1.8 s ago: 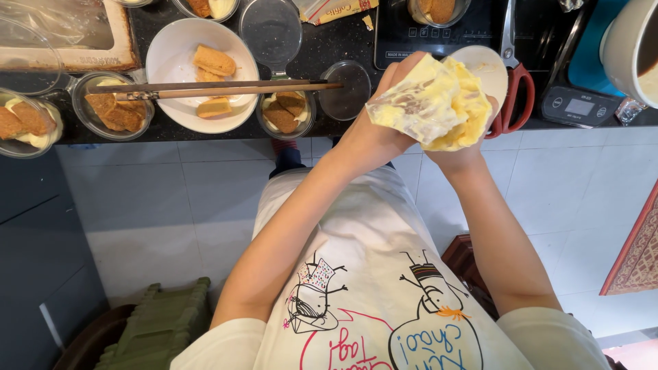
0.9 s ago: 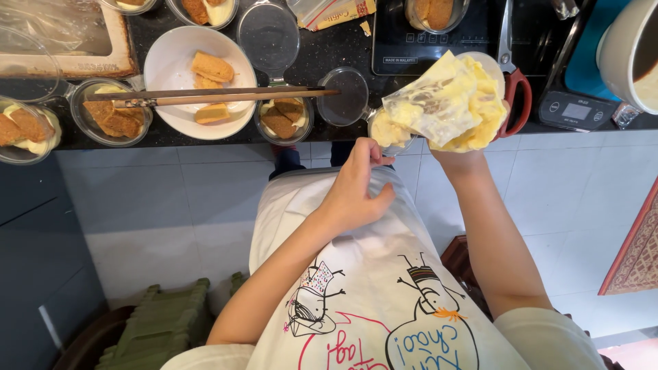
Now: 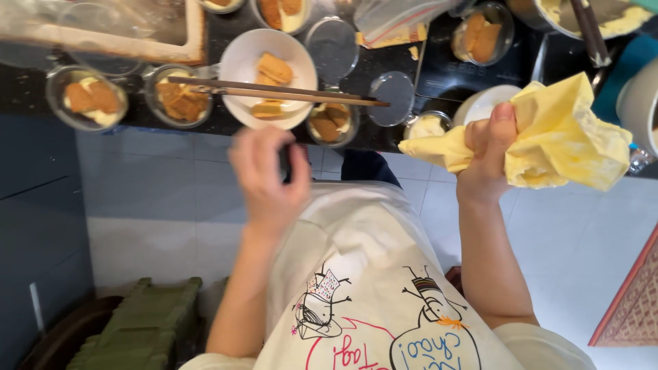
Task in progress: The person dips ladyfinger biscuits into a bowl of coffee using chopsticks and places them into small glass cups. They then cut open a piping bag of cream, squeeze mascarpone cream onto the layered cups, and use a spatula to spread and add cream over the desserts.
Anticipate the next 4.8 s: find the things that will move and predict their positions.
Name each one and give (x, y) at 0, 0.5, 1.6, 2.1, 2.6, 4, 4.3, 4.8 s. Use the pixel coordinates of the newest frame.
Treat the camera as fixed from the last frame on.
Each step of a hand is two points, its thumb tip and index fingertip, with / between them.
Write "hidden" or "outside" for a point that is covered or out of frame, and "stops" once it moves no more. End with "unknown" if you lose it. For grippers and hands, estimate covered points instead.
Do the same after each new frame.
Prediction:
plastic piping bag of cream: (535, 136) (510, 121) (422, 79) (408, 64) (395, 71) (408, 63) (403, 64) (405, 69)
left hand: (297, 152)/(288, 134) (269, 94)/(260, 73) (373, 136)/(376, 110) (362, 125)/(368, 105) (357, 132)/(355, 117) (377, 96)/(397, 65) (379, 82)/(397, 52) (361, 96)/(399, 56)
right hand: (502, 110)/(501, 129) (474, 96)/(473, 120) (388, 66)/(392, 55) (374, 56)/(379, 39) (361, 65)/(368, 41) (378, 63)/(372, 60) (371, 65)/(370, 52) (372, 72)/(364, 60)

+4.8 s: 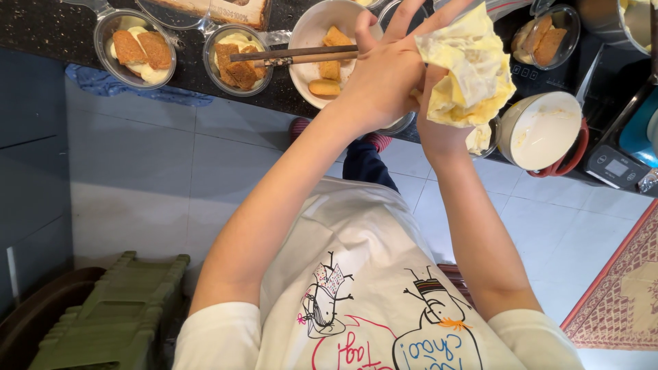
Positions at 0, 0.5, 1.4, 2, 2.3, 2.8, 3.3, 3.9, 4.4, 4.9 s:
plastic piping bag of cream: (466, 70) (460, 77) (455, 64) (479, 71) (480, 76) (476, 79) (464, 71) (465, 67) (515, 80) (584, 91)
left hand: (414, 91)/(464, 56) (414, 106)/(461, 67) (413, 82)/(455, 46) (417, 100)/(437, 94) (407, 110)/(412, 106) (402, 121)/(403, 113) (397, 108)/(399, 102) (403, 101)/(407, 94) (426, 116)/(429, 105) (422, 151)/(434, 70)
right hand: (432, 68)/(427, 56) (428, 74)/(431, 51) (422, 63)/(422, 44) (446, 65)/(457, 42) (443, 73)/(456, 50) (438, 77)/(451, 52) (432, 67)/(445, 39) (432, 60)/(442, 33) (476, 59)/(486, 48) (532, 70)/(537, 79)

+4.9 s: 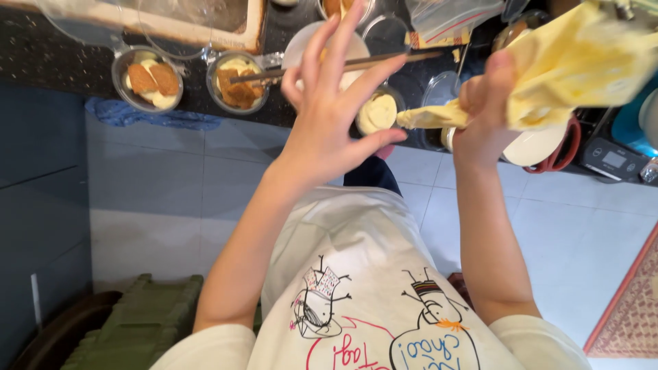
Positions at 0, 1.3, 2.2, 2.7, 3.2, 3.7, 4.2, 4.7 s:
plastic piping bag of cream: (550, 74) (308, 48) (256, 68) (265, 57) (265, 54) (256, 43) (254, 51) (265, 80)
left hand: (402, 145)/(402, 68) (125, 156)/(11, 127) (212, 121)/outside (226, 109)/outside (229, 94)/outside (224, 100)/outside (222, 94)/outside (235, 100)/(227, 29)
right hand: (500, 59)/(506, 67) (248, 33)/(276, 88) (231, 46)/(243, 66) (236, 38)/(251, 46) (236, 33)/(246, 51) (222, 27)/(235, 40) (221, 36)/(229, 38) (224, 49)/(253, 24)

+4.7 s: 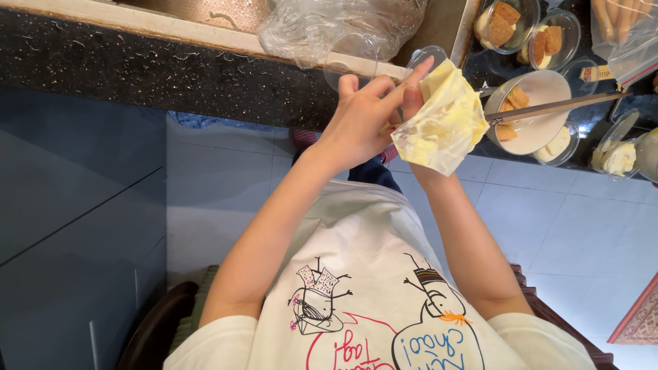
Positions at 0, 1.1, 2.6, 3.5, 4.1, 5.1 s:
plastic piping bag of cream: (442, 118) (462, 100) (406, 131) (496, 132) (656, 230) outside
left hand: (401, 131)/(424, 75) (394, 126)/(419, 55) (355, 175)/(339, 47) (319, 175)/(295, 90) (554, 239)/(556, 176) outside
right hand: (412, 91)/(425, 64) (423, 79)/(429, 84) (419, 115)/(401, 95) (432, 116)/(442, 102) (575, 215)/(626, 184) outside

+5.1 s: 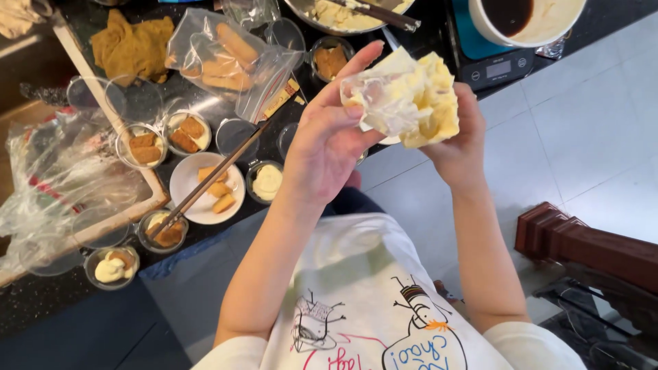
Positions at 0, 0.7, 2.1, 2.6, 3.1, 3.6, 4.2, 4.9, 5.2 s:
plastic piping bag of cream: (403, 99) (410, 63) (396, 71) (393, 79) (386, 81) (402, 75) (394, 83) (404, 75) (412, 73)
left hand: (359, 113)/(377, 54) (383, 81)/(388, 59) (344, 81)/(344, 74) (365, 78)/(367, 66) (353, 70)/(353, 62) (351, 59)/(336, 48) (389, 106)/(370, 110) (373, 106)/(366, 107) (369, 105)/(364, 101)
right hand: (404, 137)/(435, 87) (452, 80)/(451, 72) (459, 75)/(455, 70) (419, 90)/(425, 64) (422, 74)/(427, 66) (450, 74)/(438, 74) (447, 96)/(440, 93) (464, 81)/(450, 78) (481, 68)/(465, 68)

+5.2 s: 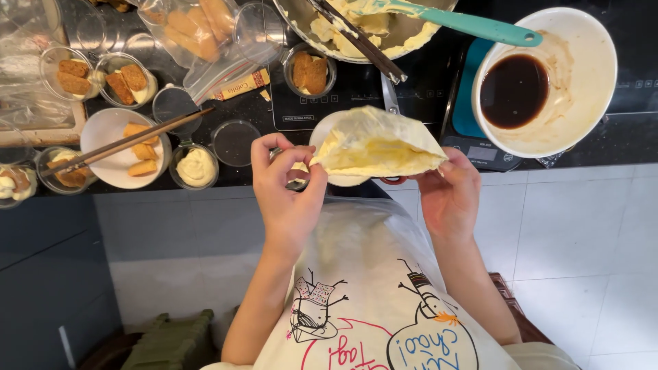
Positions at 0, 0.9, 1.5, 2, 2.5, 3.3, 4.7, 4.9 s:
plastic piping bag of cream: (376, 146) (381, 142) (343, 119) (337, 112) (324, 107) (339, 114) (361, 113) (361, 112)
teal silicone spatula: (452, 20) (452, 20) (449, 25) (431, 11) (500, 46) (479, 116) (462, 180) (458, 180)
left hand: (318, 164)/(314, 160) (322, 157)/(319, 157) (321, 165)/(321, 162) (321, 164)/(322, 158) (321, 163)/(319, 161) (328, 178)/(328, 176) (338, 181)/(317, 118) (342, 184)/(315, 123)
right hand: (447, 165)/(434, 157) (427, 170)/(424, 165) (508, 19)/(493, 11) (463, 7)/(456, 3) (624, 93)/(566, 70) outside/(574, 133) (585, 200)/(517, 195) (581, 200)/(519, 196)

